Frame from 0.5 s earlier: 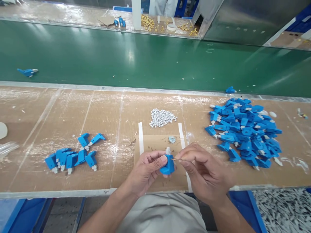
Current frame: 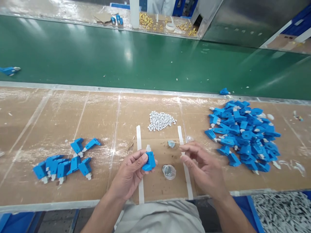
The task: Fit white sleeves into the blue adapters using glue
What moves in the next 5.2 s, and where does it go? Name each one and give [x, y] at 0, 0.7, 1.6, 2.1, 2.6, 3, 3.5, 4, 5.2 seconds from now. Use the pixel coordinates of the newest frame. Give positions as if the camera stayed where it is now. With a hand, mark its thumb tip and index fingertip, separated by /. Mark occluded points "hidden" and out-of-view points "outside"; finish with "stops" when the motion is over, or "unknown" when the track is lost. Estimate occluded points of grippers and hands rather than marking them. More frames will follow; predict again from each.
blue adapter: [149, 161] [150, 158] [166, 159] [168, 160] [138, 112] [119, 81] stops
blue adapter: [225, 92] [225, 92] [225, 92] [225, 92] [225, 92] [205, 113] [174, 145] [161, 172] [157, 165]
small white sleeve: hidden [173, 119] [172, 148] [177, 148] hidden hidden hidden hidden hidden
left hand: [147, 154]/[152, 157] [149, 146]/[152, 152] [167, 150]/[172, 148] [176, 154]/[183, 156] [162, 66]/[157, 67] [195, 86]/[195, 86] [161, 137]/[154, 139] [158, 160]/[164, 158] [157, 157]/[165, 156]
right hand: [183, 154]/[180, 148] [177, 121]/[176, 126] [174, 148]/[172, 155] [181, 149]/[183, 156] [221, 137]/[215, 147] [221, 143]/[217, 150] [172, 166]/[169, 164] [184, 164]/[181, 167] [188, 163]/[186, 167]

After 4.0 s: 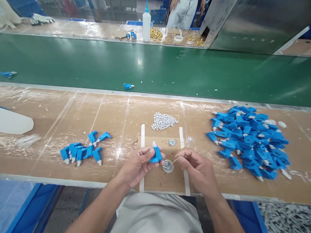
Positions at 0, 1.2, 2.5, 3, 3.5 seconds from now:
blue adapter: [156, 155] [154, 152] hidden [158, 147] [165, 150]
small white sleeve: hidden hidden hidden [191, 136] [202, 138]
right hand: [179, 157]/[177, 160] [182, 155]/[180, 158] [179, 117]/[175, 119] [194, 136]/[188, 135] [203, 140]/[204, 139]

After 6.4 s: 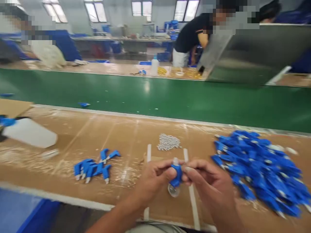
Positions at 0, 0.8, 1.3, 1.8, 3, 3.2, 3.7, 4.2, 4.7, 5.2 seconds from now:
blue adapter: [176, 174] [176, 171] [185, 171] hidden [153, 111] stops
blue adapter: hidden hidden hidden hidden [164, 163] [162, 164] [164, 164] [171, 174] [164, 172] [171, 175]
thin wooden glue stick: hidden hidden hidden hidden hidden hidden hidden [187, 188] [189, 183] [185, 172]
left hand: [180, 173]/[186, 169] [180, 169]/[181, 166] [193, 173]/[192, 171] [191, 103]/[189, 104] [164, 159]/[171, 160] [163, 158]/[170, 163] [166, 165]/[169, 160] [172, 181]/[174, 170] [166, 165]/[173, 167] [170, 167]/[176, 172]

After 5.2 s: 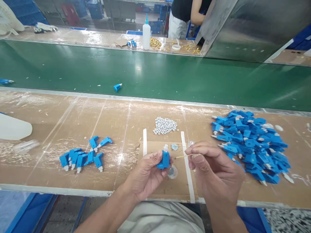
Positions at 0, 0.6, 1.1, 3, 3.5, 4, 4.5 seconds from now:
blue adapter: [165, 160] [170, 165] [169, 166] [164, 155] [169, 154] [173, 156] [171, 157]
small white sleeve: hidden hidden hidden hidden [184, 144] [179, 148] hidden
left hand: [164, 151]/[169, 156] [168, 155]/[173, 163] [168, 156]/[169, 167] [158, 145]/[158, 156] [171, 146]/[174, 152] [172, 148]/[176, 150] [174, 151]/[176, 151]
right hand: [195, 154]/[194, 153] [186, 155]/[184, 154] [183, 157]/[179, 158] unknown

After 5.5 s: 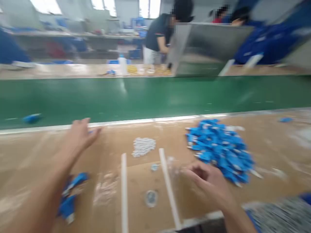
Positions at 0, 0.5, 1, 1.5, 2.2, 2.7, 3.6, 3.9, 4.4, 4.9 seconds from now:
blue adapter: [114, 146] [99, 133] stops
blue adapter: hidden [194, 137] [182, 161] [134, 181] [147, 191] [153, 198] [135, 188] [135, 183] [134, 184] [145, 185]
thin wooden glue stick: hidden hidden hidden hidden [165, 189] [158, 187] hidden hidden hidden hidden
small white sleeve: hidden hidden hidden hidden hidden hidden hidden hidden [152, 150] [156, 177]
right hand: [192, 172]/[195, 178] [192, 138]/[192, 135] [182, 164]/[185, 154] [160, 191]/[160, 189] [170, 182]/[168, 185] [166, 182]/[163, 185] [164, 187]/[161, 187] [158, 156]/[156, 157] [154, 153]/[155, 155] [158, 179]/[157, 179]

